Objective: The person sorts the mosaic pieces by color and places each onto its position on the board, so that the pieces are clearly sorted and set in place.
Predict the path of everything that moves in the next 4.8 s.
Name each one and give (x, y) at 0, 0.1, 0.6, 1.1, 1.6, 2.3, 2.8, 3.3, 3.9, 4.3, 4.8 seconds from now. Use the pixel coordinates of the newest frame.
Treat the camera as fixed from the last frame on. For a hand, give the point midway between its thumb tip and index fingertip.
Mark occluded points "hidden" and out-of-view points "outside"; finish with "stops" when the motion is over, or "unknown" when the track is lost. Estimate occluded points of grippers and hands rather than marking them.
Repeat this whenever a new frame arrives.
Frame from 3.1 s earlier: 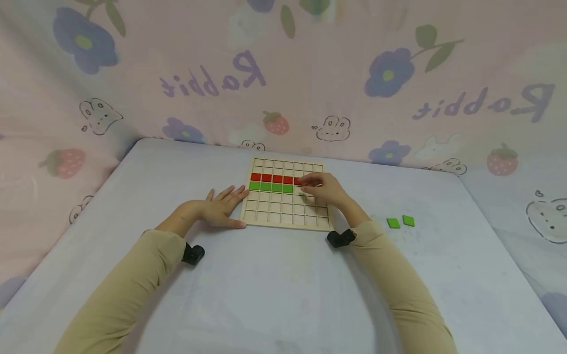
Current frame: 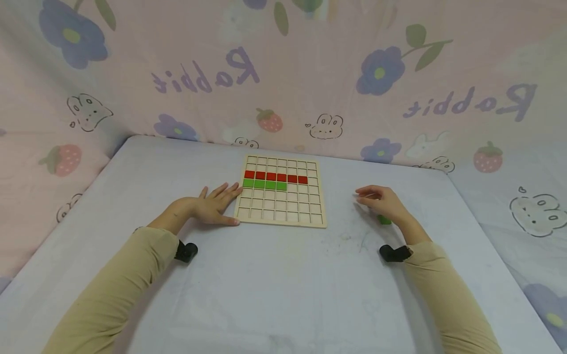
green square tile: (384, 220) (384, 220) (384, 220) (384, 220) (384, 220) (384, 218) (384, 215) (380, 209) (374, 202) (368, 199) (358, 196)
right hand: (361, 196) (363, 196) (371, 200) (377, 203) (382, 209) (385, 217) (385, 215) (383, 209) (375, 202) (369, 198) (358, 196)

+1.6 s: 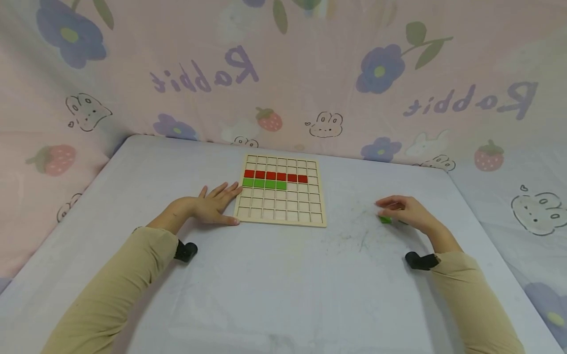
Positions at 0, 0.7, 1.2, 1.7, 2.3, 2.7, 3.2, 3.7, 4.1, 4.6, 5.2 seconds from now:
green square tile: (385, 219) (385, 217) (384, 214) (381, 208) (375, 201) (368, 198) (358, 195) (348, 191) (339, 190) (329, 188) (318, 186)
right hand: (383, 208) (385, 216) (385, 214) (383, 208) (375, 201) (369, 197) (358, 195) (349, 191) (340, 190) (329, 187) (320, 185)

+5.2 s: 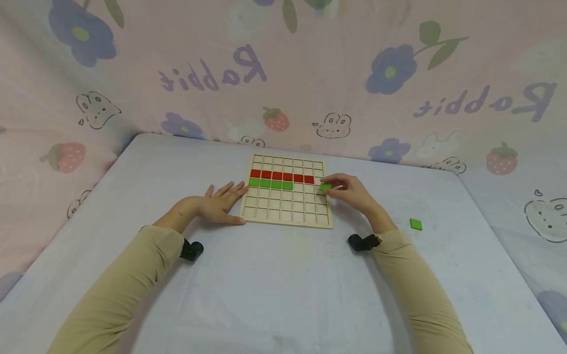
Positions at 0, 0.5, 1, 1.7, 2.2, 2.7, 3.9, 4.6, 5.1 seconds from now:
green square tile: (325, 187) (317, 187) (309, 187) (301, 186) stops
right hand: (326, 186) (318, 186) (310, 187) (303, 187) (304, 187) (304, 187) (317, 186) (332, 187) (341, 189)

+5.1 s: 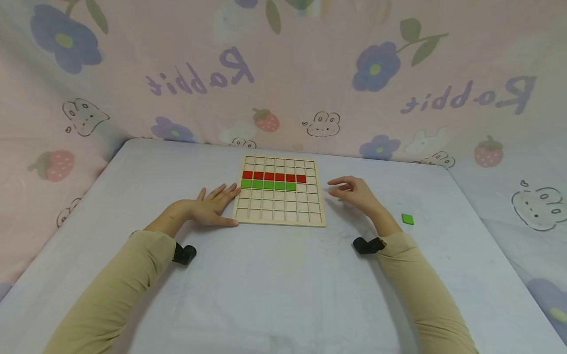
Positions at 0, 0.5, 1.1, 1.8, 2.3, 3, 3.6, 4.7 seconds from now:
right hand: (333, 187) (344, 191) (358, 193) (376, 195) (384, 197) (396, 201) (403, 207) (408, 217)

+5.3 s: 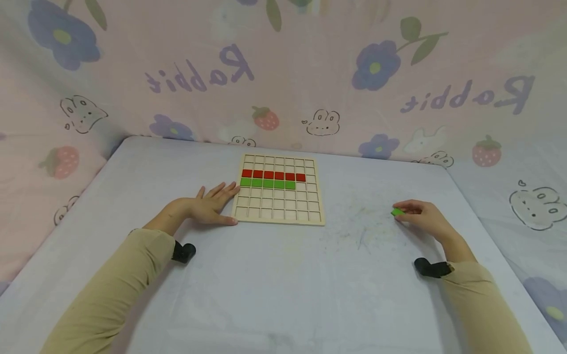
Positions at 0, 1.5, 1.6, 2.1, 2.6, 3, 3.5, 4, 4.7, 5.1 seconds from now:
green square tile: (398, 212) (365, 199) (362, 198) (354, 196) (344, 192) (336, 190) (328, 189) (322, 187) (311, 185) (305, 186)
right hand: (399, 212) (366, 198) (364, 197) (355, 195) (344, 191) (337, 189) (329, 188) (323, 187) (312, 186) (306, 186)

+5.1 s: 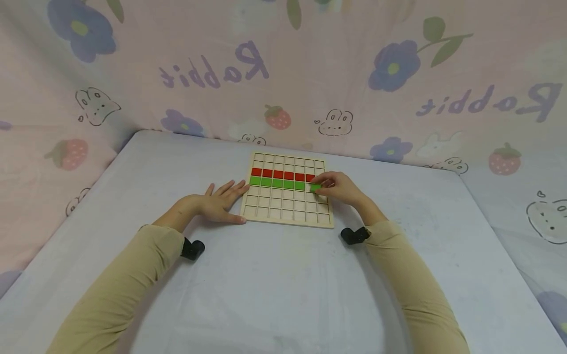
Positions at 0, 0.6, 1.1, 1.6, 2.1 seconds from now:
right hand: (316, 187) (314, 185) (319, 184) (325, 185) (331, 186)

